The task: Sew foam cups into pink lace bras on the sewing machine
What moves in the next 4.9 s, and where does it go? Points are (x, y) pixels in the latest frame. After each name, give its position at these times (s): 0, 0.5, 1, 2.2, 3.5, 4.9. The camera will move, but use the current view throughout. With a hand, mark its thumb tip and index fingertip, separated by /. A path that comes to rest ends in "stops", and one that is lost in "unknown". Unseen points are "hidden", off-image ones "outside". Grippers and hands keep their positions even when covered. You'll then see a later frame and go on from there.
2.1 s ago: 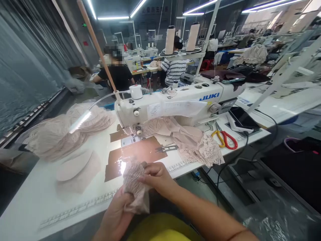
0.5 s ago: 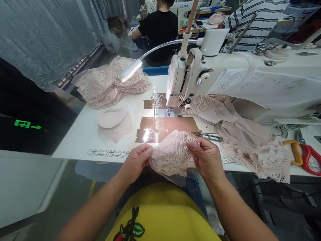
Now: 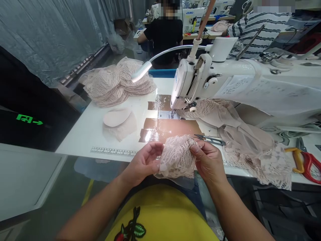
pink lace bra cup with foam pad: (177, 158) (189, 157) (168, 163) (175, 169) (171, 163) (164, 164)
left hand: (164, 165)/(164, 146) (148, 154)/(148, 140) (170, 165)/(172, 151) (164, 184)/(171, 186) (148, 152)/(160, 154) (163, 159)/(161, 159)
right hand: (191, 146)/(192, 150) (203, 149)/(204, 155) (173, 158)/(177, 157) (181, 149)/(169, 156) (190, 150)/(190, 153) (170, 153)/(174, 159)

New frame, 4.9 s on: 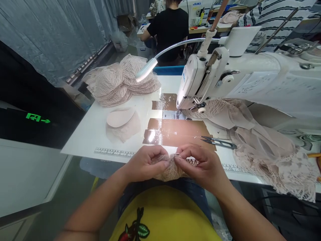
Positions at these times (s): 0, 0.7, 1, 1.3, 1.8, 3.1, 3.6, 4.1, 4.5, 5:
pink lace bra cup with foam pad: (171, 169) (175, 164) (176, 162) (172, 155) (160, 119) (162, 117) (161, 115) (168, 145) (169, 143) (165, 133)
left hand: (169, 164)/(167, 163) (175, 151)/(176, 156) (177, 149)/(179, 152) (167, 128)/(165, 136) (173, 123)/(172, 128) (175, 119)/(178, 116) (164, 118)/(169, 113) (172, 133)/(179, 129) (176, 131)/(179, 121) (167, 126)/(178, 118)
right hand: (176, 158)/(181, 164) (177, 147)/(176, 149) (179, 145)/(180, 150) (183, 134)/(181, 135) (193, 124)/(185, 126) (188, 127)/(178, 123) (187, 126)/(177, 123) (187, 126)/(179, 126) stops

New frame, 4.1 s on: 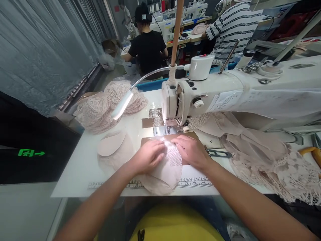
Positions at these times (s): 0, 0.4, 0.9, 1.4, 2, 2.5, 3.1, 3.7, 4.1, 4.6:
pink lace bra cup with foam pad: (163, 167) (165, 164) (158, 152) (154, 148) (154, 149) (153, 149) (153, 149) (153, 147) (151, 138) (148, 133)
left hand: (164, 155)/(171, 149) (169, 150)/(170, 138) (159, 145)/(169, 134) (164, 148)/(163, 152) (164, 154)/(169, 154) (166, 156)/(174, 152) (162, 149)/(171, 142) (160, 145)/(169, 137) (160, 139)/(168, 132) (161, 139)/(169, 135)
right hand: (179, 143)/(171, 143) (179, 143)/(173, 143) (178, 142)/(171, 142) (180, 141)/(174, 143) (183, 159)/(174, 157) (185, 160)/(174, 157) (186, 156)/(176, 155) (183, 153)/(177, 155) (178, 144)/(173, 146) (178, 142)/(170, 139)

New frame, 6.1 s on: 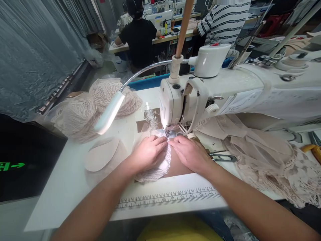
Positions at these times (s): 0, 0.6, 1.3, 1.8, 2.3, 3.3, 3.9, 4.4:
pink lace bra cup with foam pad: (154, 156) (152, 149) (151, 141) (149, 138) (148, 137) (147, 136) (146, 135) (146, 134)
left hand: (166, 151)/(169, 143) (162, 148)/(169, 140) (165, 146)/(169, 140) (164, 144)/(167, 137) (163, 149)/(168, 145) (167, 149)/(169, 140) stops

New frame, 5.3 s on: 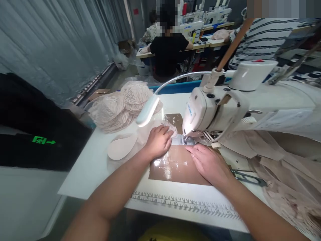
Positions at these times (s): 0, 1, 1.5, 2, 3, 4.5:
pink lace bra cup with foam pad: (156, 133) (149, 128) stops
pink lace bra cup with foam pad: (123, 150) (169, 194) (174, 172) (177, 178) (181, 174) (172, 161)
left hand: (171, 139)/(173, 133) (167, 178)/(173, 161) (176, 152)/(176, 151) (176, 151)/(166, 148) (186, 159)/(187, 152) (185, 156)/(187, 153)
right hand: (195, 153)/(186, 148) (196, 157)/(190, 158) (191, 165)/(200, 176) (190, 165)/(203, 174) (191, 157)/(187, 150) (196, 154)/(188, 155)

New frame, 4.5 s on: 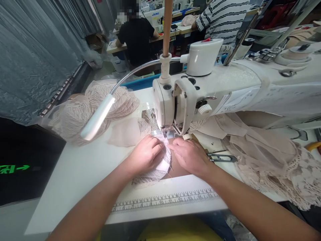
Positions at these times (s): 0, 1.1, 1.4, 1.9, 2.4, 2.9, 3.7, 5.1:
pink lace bra cup with foam pad: (154, 159) (152, 157) (151, 154) (150, 149) (149, 145) (148, 141) stops
left hand: (164, 152)/(166, 148) (162, 149)/(169, 143) (160, 147)/(168, 141) (160, 147)/(167, 140) (159, 145)/(163, 136) (159, 146)/(156, 150) (160, 156)/(166, 146) (161, 160)/(167, 153)
right hand: (175, 147)/(169, 150) (174, 145)/(167, 142) (173, 144)/(168, 143) (174, 145)/(167, 145) (174, 145)/(166, 142) (176, 146)/(167, 145) (179, 149)/(167, 146) (174, 160)/(165, 158)

